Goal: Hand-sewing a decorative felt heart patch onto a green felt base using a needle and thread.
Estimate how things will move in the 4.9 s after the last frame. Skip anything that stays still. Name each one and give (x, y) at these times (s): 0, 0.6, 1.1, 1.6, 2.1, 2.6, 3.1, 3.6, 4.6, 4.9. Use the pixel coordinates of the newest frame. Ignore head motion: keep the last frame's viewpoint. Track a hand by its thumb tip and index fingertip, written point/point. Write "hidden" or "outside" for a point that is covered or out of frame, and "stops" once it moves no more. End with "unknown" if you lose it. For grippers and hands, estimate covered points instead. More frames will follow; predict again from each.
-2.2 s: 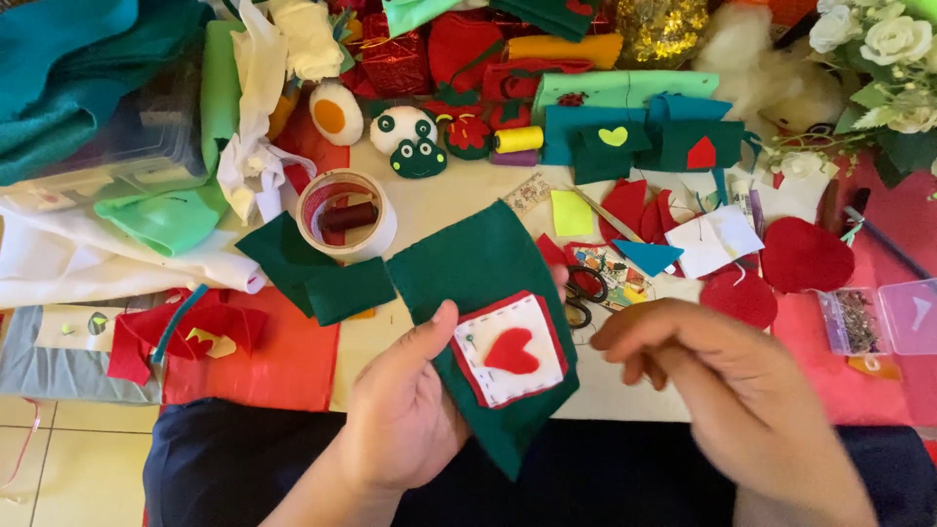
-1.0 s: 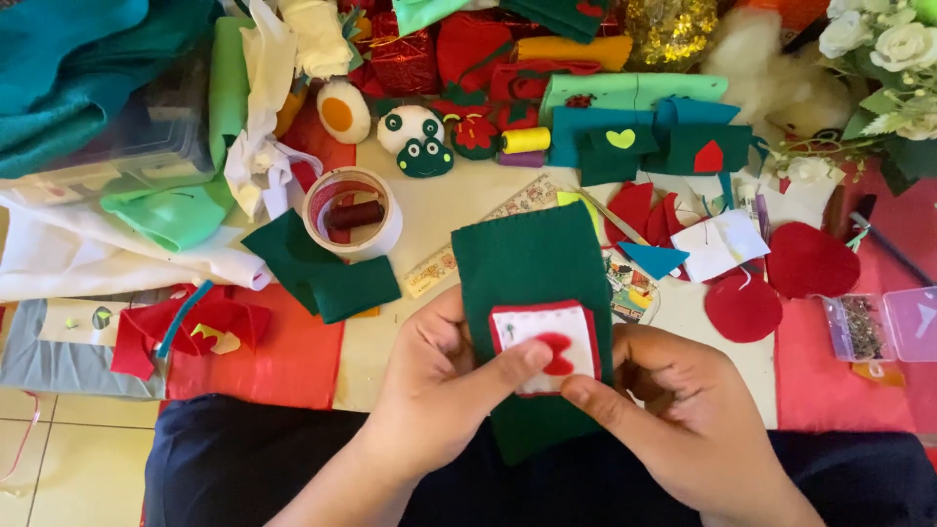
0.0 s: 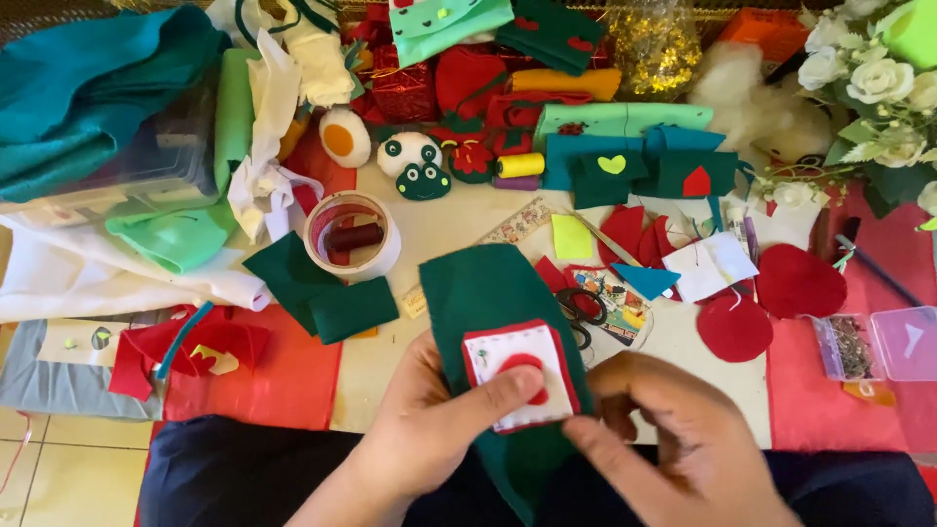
green felt piece with heart patch: (507, 366) (484, 353) (492, 359) (499, 371) (502, 373) (503, 375) (508, 381) (491, 365) (483, 372) (486, 375)
sewing needle with dark thread: hidden (681, 372) (616, 427) (592, 415) (592, 416) (587, 413) (587, 416) (569, 417) (559, 420) (559, 421)
left hand: (537, 378)/(540, 358) (511, 358)/(509, 317) (523, 365)/(522, 332) (534, 385)/(516, 332) (541, 386)/(523, 329) (545, 394)/(523, 337) (563, 404)/(546, 348) (525, 377)/(508, 321) (546, 361)/(511, 307) (537, 357)/(505, 306)
right hand: (570, 425)/(575, 412) (709, 395)/(689, 314) (643, 450)/(641, 424) (593, 426)/(622, 431) (587, 428)/(620, 430) (580, 426)/(611, 433) (575, 424)/(598, 438) (561, 425)/(575, 436) (557, 427)/(573, 458) (551, 420)/(567, 453)

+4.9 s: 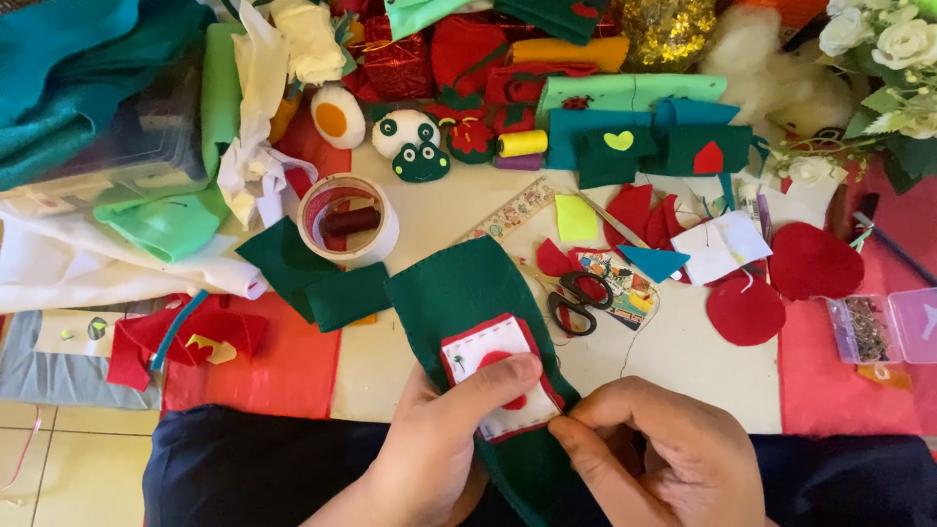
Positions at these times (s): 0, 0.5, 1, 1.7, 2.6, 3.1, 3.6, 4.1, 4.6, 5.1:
green felt piece with heart patch: (486, 366) (490, 368) (491, 369) (487, 373) (488, 362) (483, 359) (496, 355) (513, 363) (523, 363) (536, 367)
sewing needle with dark thread: (562, 413) (563, 411) (559, 410) (561, 417) (572, 414) (573, 413) (574, 397) (580, 385) (585, 385) (621, 335)
left hand: (539, 348)/(505, 294) (531, 328)/(501, 277) (530, 330)/(505, 282) (526, 348)/(505, 302) (558, 387)/(526, 323) (550, 395)/(526, 317) (563, 389)/(553, 360) (571, 392)/(535, 328) (583, 404)/(559, 346) (587, 409)/(557, 354)
right hand: (554, 412)/(571, 445) (551, 402)/(567, 435) (550, 401)/(566, 433) (566, 407)/(581, 438) (571, 413)/(586, 440) (571, 435)/(589, 393) (574, 409)/(594, 360) (578, 392)/(579, 371) (587, 383)/(587, 383) (646, 353)/(625, 338)

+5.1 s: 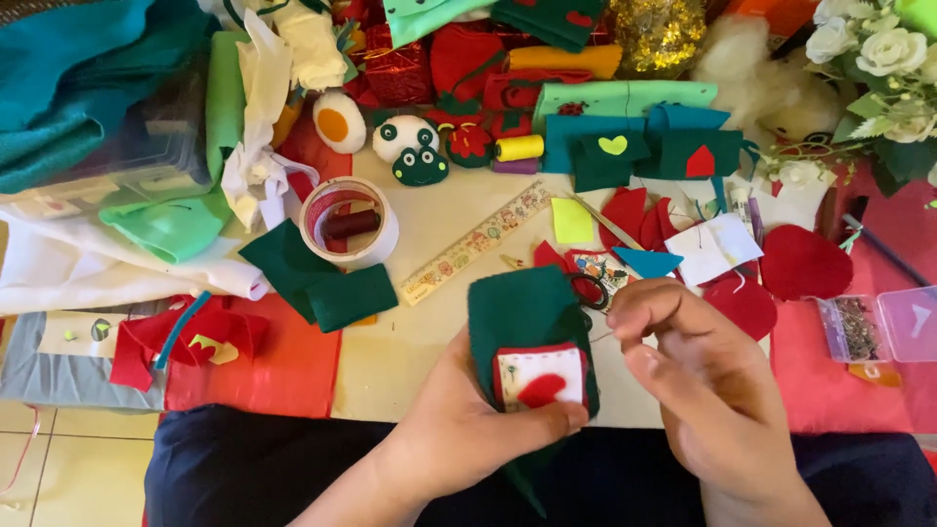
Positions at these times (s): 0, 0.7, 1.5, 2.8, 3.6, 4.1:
green felt piece with heart patch: (533, 366) (527, 369) (498, 390) (514, 420) (488, 388) (500, 396)
sewing needle with dark thread: (615, 334) (582, 373) hidden (817, 246) (559, 400) (644, 339)
left hand: (583, 407)/(553, 354) (579, 412)/(558, 362) (518, 433)/(531, 356) (524, 483)/(535, 423) (508, 438)/(520, 367) (513, 450)/(529, 387)
right hand: (638, 352)/(619, 337) (589, 371)/(587, 379) (919, 240)/(901, 238) (854, 259)/(850, 254) (566, 404)/(560, 399) (661, 335)/(650, 333)

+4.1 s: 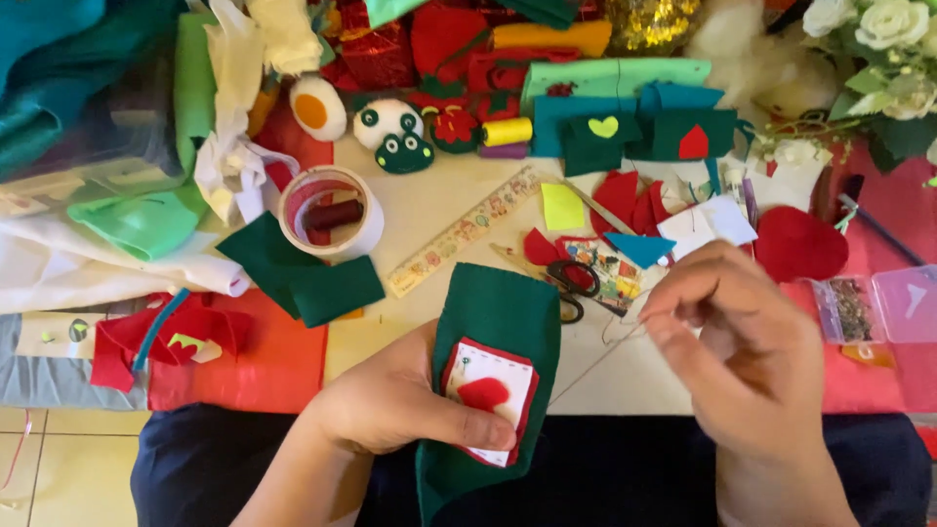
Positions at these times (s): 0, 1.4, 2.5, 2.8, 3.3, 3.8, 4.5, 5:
green felt piece with heart patch: (492, 386) (505, 406) (456, 329) (473, 343) (476, 347) stops
sewing needle with dark thread: (638, 325) (713, 253) (544, 406) (555, 399) (555, 391) (554, 392) (547, 388) (536, 392)
left hand: (506, 442)/(521, 377) (521, 453)/(537, 383) (505, 352)/(491, 308) (525, 365)/(521, 337) (527, 368)/(519, 336) (534, 377)/(525, 355) (537, 373)/(532, 357) (527, 360)/(514, 349)
right hand: (656, 320)/(644, 319) (736, 243)/(733, 245) (570, 415)/(634, 422) (572, 410)/(623, 432) (566, 406)/(619, 429) (569, 410)/(618, 429) (558, 402)/(614, 426) (551, 396)/(601, 445)

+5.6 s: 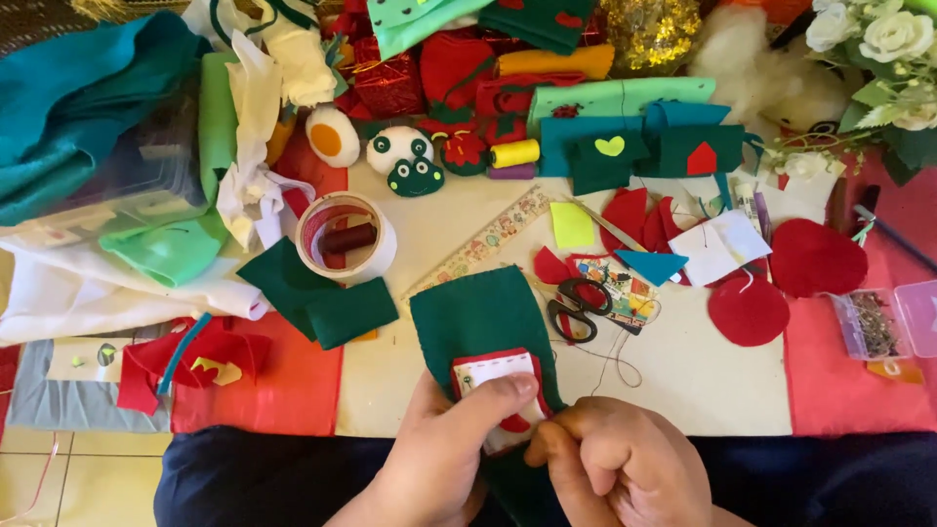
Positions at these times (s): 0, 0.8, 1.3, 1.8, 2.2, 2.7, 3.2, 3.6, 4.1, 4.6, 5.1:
green felt piece with heart patch: (489, 378) (490, 388) (494, 386) (491, 387) (492, 390) (483, 378) (472, 378) (492, 385) (460, 366) (457, 345) (514, 369)
sewing needle with dark thread: (539, 422) (536, 424) (542, 418) (542, 416) (542, 417) (533, 416) (536, 411) (556, 406) (599, 383) (519, 369) (550, 370)
left hand: (538, 344)/(520, 323) (526, 345)/(509, 330) (530, 348)/(514, 336) (538, 334)/(524, 327) (536, 328)/(524, 324) (521, 363)/(506, 330) (519, 365)/(505, 318) (531, 377)/(520, 337) (503, 375)/(487, 320) (500, 356)/(466, 311) (540, 380)/(507, 363)
right hand: (571, 419)/(617, 467) (570, 407)/(617, 443) (549, 414)/(591, 445) (565, 405)/(610, 432) (574, 403)/(619, 427) (554, 419)/(598, 420) (557, 421)/(615, 400) (560, 412)/(628, 395) (620, 397)/(620, 372) (646, 362)/(669, 301) (558, 375)/(556, 373)

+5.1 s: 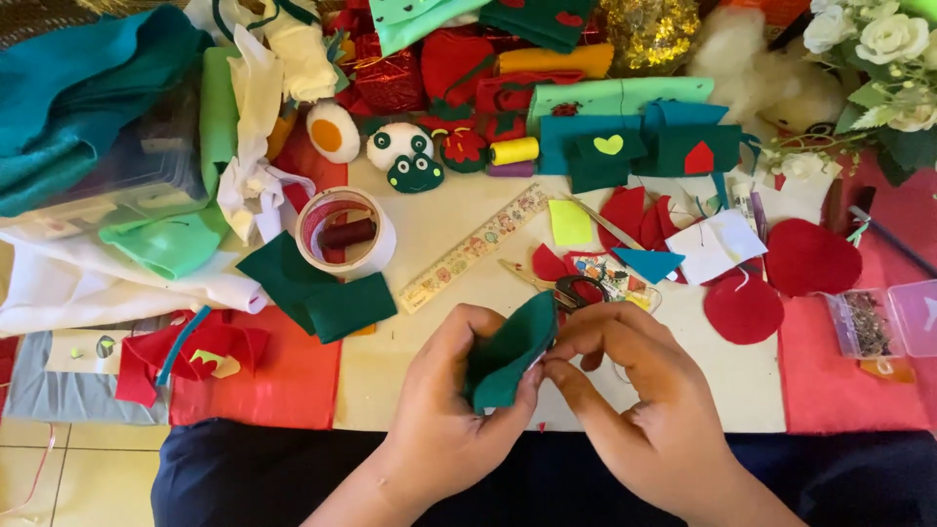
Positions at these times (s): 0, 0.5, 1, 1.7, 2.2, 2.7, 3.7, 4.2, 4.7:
green felt piece with heart patch: (509, 359) (518, 405) (496, 394) (490, 396) (481, 388) (486, 389) (512, 401) (458, 358) (450, 353)
sewing needle with dark thread: (545, 360) hidden hidden (867, 279) (728, 329) (547, 392) (683, 298) (635, 363) (568, 432)
left hand: (535, 370)/(503, 352) (542, 419)/(551, 368) (523, 401)/(530, 345) (512, 407)/(520, 355) (508, 394)/(512, 342) (514, 393)/(521, 345) (535, 411)/(546, 366) (482, 338)/(486, 302) (485, 355)/(475, 306)
right hand: (553, 365)/(551, 362) (803, 282)/(795, 274) (596, 396)/(570, 357) (886, 267)/(867, 267) (611, 379)/(583, 332) (555, 397)/(550, 387) (693, 294)/(701, 291) (663, 367)/(633, 364) (587, 433)/(576, 419)

